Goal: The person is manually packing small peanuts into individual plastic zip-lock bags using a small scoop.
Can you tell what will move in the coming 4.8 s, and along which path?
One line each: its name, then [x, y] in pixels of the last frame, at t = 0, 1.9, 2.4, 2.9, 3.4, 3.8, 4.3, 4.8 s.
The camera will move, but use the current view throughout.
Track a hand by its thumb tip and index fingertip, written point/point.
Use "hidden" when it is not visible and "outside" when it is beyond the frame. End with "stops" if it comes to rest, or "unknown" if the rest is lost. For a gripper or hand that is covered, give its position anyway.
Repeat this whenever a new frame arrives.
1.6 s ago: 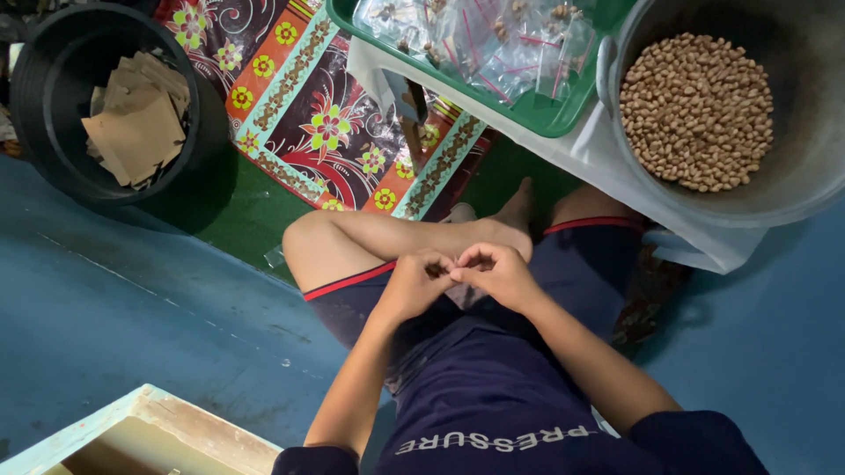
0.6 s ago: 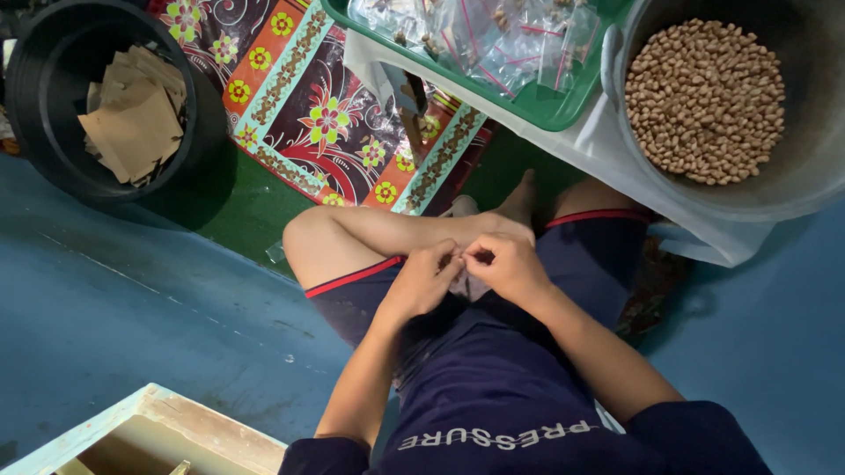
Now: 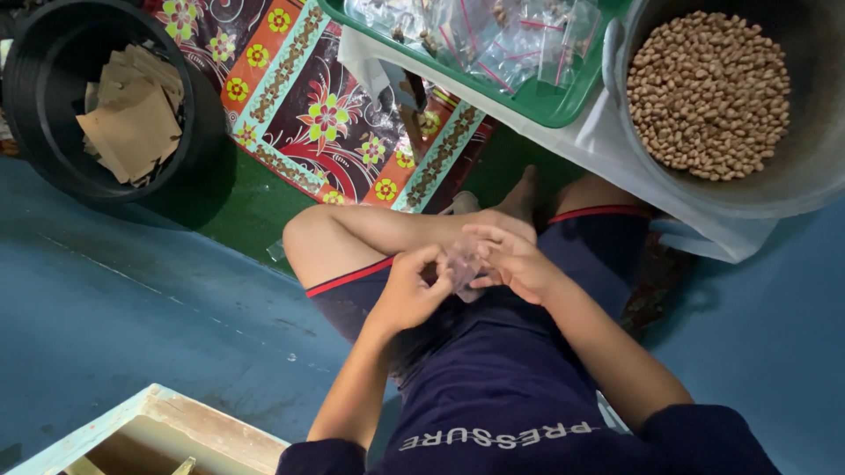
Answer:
small clear zip-lock bag: [556, 58] [556, 58] [539, 54] [520, 49] [467, 217] [467, 208] [475, 217] [464, 201]
left hand: [450, 272]/[439, 277] [465, 228]/[455, 213] [464, 228]/[448, 213] [465, 225]/[450, 211] [460, 221]/[468, 207] [465, 213]/[464, 213] [479, 229]/[477, 214] [454, 199]/[447, 186]
right hand: [476, 251]/[470, 232] [795, 53]/[787, 45] [517, 56]/[523, 12] [529, 37]/[509, 34] [481, 193]/[475, 184] [471, 211]/[472, 195] [485, 195]/[480, 191] [481, 199]/[481, 184]

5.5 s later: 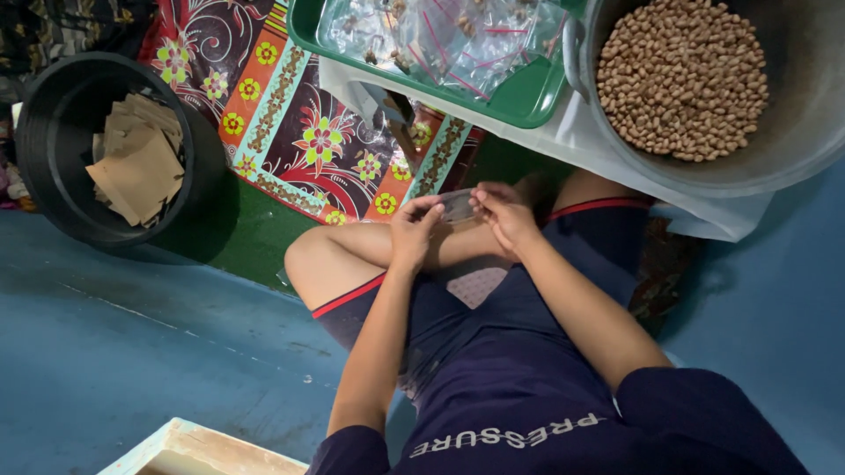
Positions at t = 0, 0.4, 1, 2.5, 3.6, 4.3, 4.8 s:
left hand: [441, 204]/[436, 196] [446, 206]/[440, 197] [429, 199]/[425, 193] [464, 219]/[452, 204] [456, 216]/[456, 214] stops
right hand: [479, 192]/[479, 184] [479, 188]/[476, 190] [467, 204]/[468, 188] [454, 216]/[455, 207] [459, 210]/[456, 203] [456, 209]/[454, 206] [458, 207]/[457, 215]

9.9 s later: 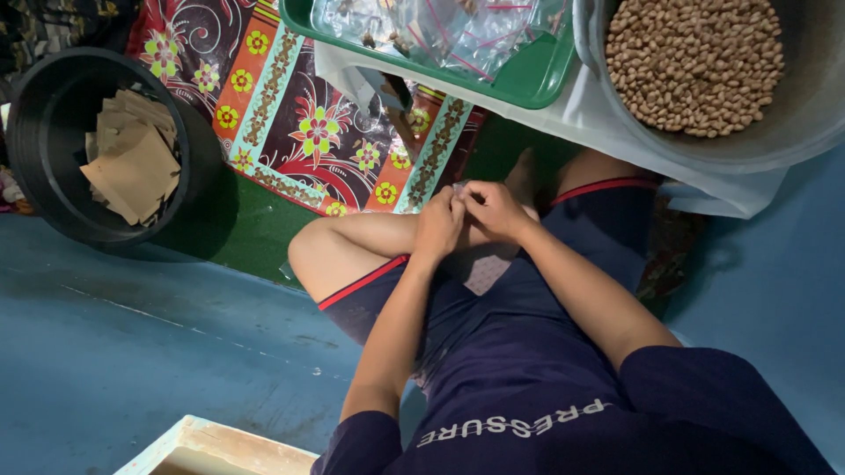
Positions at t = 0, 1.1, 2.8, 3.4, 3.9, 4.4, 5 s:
small clear zip-lock bag: [458, 191] [462, 194] [760, 33] hidden hidden hidden hidden
left hand: [456, 197]/[457, 205] [441, 201]/[445, 193] [452, 189]/[449, 188] [460, 184]/[456, 179] [462, 187]/[457, 182] [460, 190]/[456, 184] [468, 179]/[463, 173]
right hand: [459, 197]/[459, 202] [456, 202]/[461, 179] outside unknown

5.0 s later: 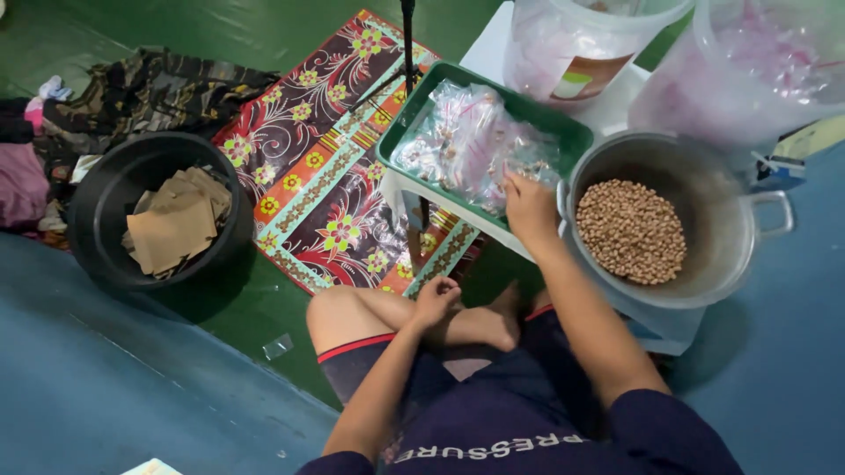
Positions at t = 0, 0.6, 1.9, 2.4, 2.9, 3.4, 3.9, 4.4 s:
small clear zip-lock bag: [510, 178] [467, 282] [461, 301] [443, 286] [452, 296] [455, 301] [474, 302] [514, 268]
left hand: [461, 288]/[457, 284] [463, 290]/[464, 285] [446, 304]/[448, 303] [426, 293]/[429, 286] [450, 312]/[448, 307] [468, 317]/[465, 315] [460, 308]/[455, 307] [461, 304]/[455, 294]
right hand: [502, 181]/[503, 177] [467, 289]/[473, 279] [472, 284]/[465, 272] [464, 284]/[472, 268] [450, 311]/[459, 308] [467, 310]/[466, 304] [475, 309]/[477, 281] [561, 275]/[566, 260]

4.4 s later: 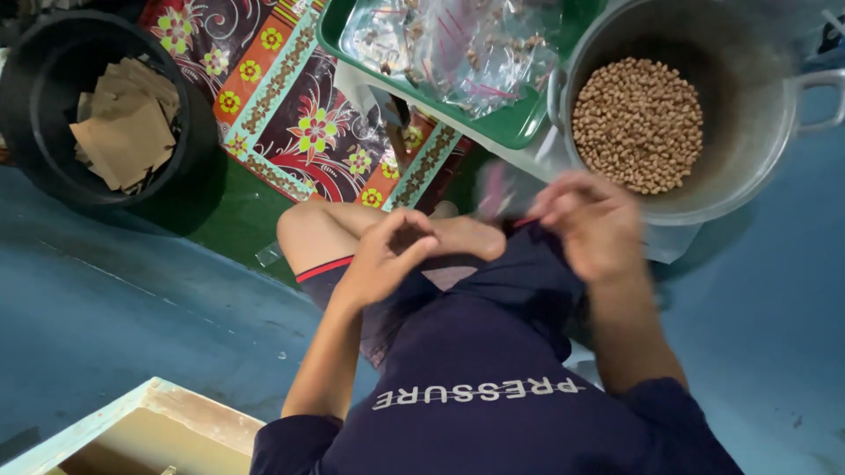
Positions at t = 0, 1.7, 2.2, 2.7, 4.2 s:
left hand: [438, 240]/[432, 227] [419, 242]/[407, 215] [419, 241]/[407, 215] [417, 238]/[405, 213] [420, 237]/[411, 205]

